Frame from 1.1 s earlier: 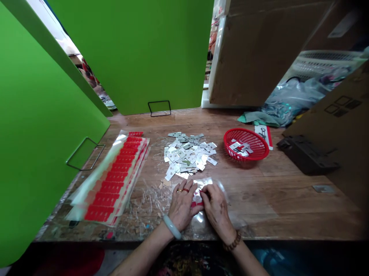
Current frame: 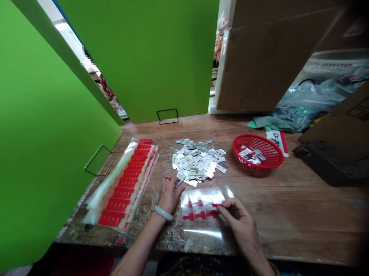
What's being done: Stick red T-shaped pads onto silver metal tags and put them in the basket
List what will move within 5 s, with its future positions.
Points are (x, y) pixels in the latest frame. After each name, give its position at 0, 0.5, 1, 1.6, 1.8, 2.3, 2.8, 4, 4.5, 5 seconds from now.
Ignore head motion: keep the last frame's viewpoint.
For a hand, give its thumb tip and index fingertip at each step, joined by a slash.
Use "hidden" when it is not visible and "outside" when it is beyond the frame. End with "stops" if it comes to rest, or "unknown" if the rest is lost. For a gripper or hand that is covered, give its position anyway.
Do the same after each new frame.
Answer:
red T-shaped pad: (215, 205) (214, 206) (213, 213) (214, 215) (214, 215) (214, 215) (213, 214) (211, 210) stops
silver metal tag: (179, 182) (178, 177) (205, 211) (209, 213) (210, 213) (209, 213) (209, 212) (204, 208) stops
left hand: (182, 185)/(181, 180) (177, 179)/(179, 183) (208, 216)/(209, 207) (215, 218)/(215, 209) (215, 218)/(215, 209) (216, 218)/(216, 210) (215, 217)/(215, 208) (210, 208)/(208, 204) stops
right hand: (220, 207)/(224, 208) (219, 207)/(224, 209) (220, 212)/(223, 216) (221, 216)/(223, 222) (221, 216)/(223, 221) (221, 217)/(223, 222) (221, 216)/(221, 220) (217, 209)/(217, 214) stops

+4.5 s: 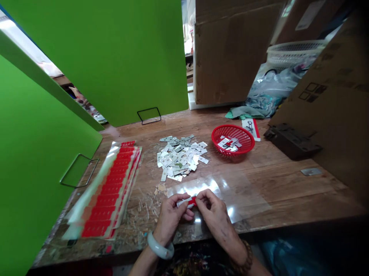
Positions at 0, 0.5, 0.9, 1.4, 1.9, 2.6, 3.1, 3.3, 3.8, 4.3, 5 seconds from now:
red T-shaped pad: (193, 201) (193, 201) (193, 202) (192, 202) (192, 203) (189, 204) (202, 178) (227, 144) hidden hidden hidden
silver metal tag: (186, 202) (187, 202) (187, 202) (187, 202) (186, 205) (183, 206) (198, 178) (223, 144) hidden hidden hidden
left hand: (192, 200)/(190, 197) (192, 201)/(190, 198) (192, 202)/(191, 199) (192, 202)/(191, 200) (189, 204)/(188, 200) (187, 203)/(187, 201) (178, 196)/(179, 192) (176, 200)/(177, 192) (185, 208)/(188, 193) (187, 206)/(188, 193) (197, 211)/(196, 193)
right hand: (197, 198)/(198, 203) (198, 199)/(199, 203) (199, 199)/(199, 203) (197, 199)/(197, 203) (199, 192)/(196, 200) (186, 207)/(190, 206) (206, 177)/(210, 178) (226, 148)/(228, 148) (204, 196)/(201, 196) (204, 199)/(202, 202) (203, 202)/(201, 201)

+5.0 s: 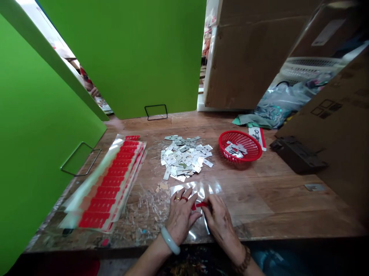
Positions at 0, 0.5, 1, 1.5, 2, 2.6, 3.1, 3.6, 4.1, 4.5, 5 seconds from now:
silver metal tag: hidden hidden hidden hidden (164, 171) (194, 203) stops
left hand: (198, 213)/(199, 195) (199, 215)/(199, 196) (200, 215)/(199, 195) (176, 184)/(175, 176) (162, 176)/(165, 170) (198, 209)/(195, 202) (204, 209)/(201, 200) stops
right hand: (205, 205)/(204, 204) (207, 203)/(206, 208) (204, 209)/(206, 214) (213, 208)/(217, 209) (213, 207)/(216, 208) (211, 203)/(212, 208) (210, 205)/(211, 210) (209, 205)/(209, 210) stops

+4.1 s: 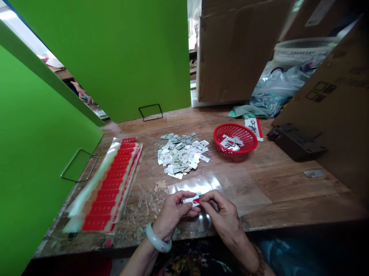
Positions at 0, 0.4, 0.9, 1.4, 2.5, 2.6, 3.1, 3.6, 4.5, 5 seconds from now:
right hand: (203, 201)/(203, 205) (202, 199)/(204, 203) (202, 200)/(203, 204) (202, 199)/(202, 204) (200, 196)/(200, 200) (200, 196)/(199, 200) (200, 197)/(199, 200) (200, 196)/(199, 201) stops

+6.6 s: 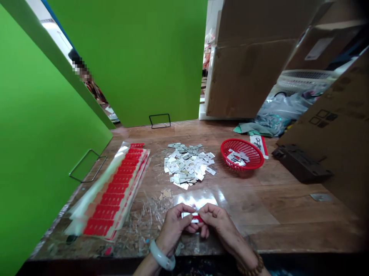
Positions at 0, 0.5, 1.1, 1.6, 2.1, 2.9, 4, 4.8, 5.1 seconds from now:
red T-shaped pad: (197, 218) (235, 165) hidden hidden hidden hidden hidden hidden hidden
silver metal tag: (190, 217) (233, 165) hidden hidden hidden hidden hidden hidden hidden
red T-shaped pad: hidden (193, 207) (193, 207) (195, 202) (193, 205) (193, 207) (207, 205) (208, 195) (206, 199)
silver metal tag: hidden hidden hidden hidden hidden hidden (181, 182) (198, 206) (195, 212)
left hand: (198, 213)/(195, 212) (185, 211)/(189, 203) (195, 216)/(193, 197) (191, 219)/(188, 199) (190, 218)/(189, 199) (190, 219)/(191, 199) (181, 178)/(183, 180) (193, 211)/(196, 206) (201, 213)/(195, 208)
right hand: (199, 212)/(200, 218) (238, 166)/(238, 164) (198, 204)/(194, 204) (198, 203)/(195, 201) (199, 207)/(196, 209) (198, 208)/(196, 211) (210, 207)/(214, 209) (205, 203)/(211, 198) (204, 205)/(208, 201)

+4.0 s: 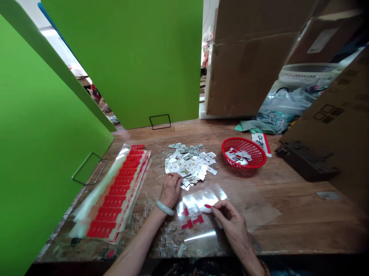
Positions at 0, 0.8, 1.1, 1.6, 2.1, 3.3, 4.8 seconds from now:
red T-shaped pad: (208, 206) (208, 196) (206, 200) (211, 211) (211, 211) (207, 212) (207, 211)
silver metal tag: (182, 182) (199, 207) (197, 213) (196, 210) stops
left hand: (182, 179)/(184, 181) (194, 212)/(198, 207) (202, 215)/(197, 209) (200, 212)/(196, 207) (203, 216)/(199, 204) (206, 215)/(202, 205) (205, 211)/(201, 204)
right hand: (212, 207)/(216, 210) (207, 204)/(213, 198) (205, 206)/(210, 202) (208, 210)/(214, 212) (209, 211)/(214, 212) (209, 211)/(212, 215) (208, 210)/(210, 214)

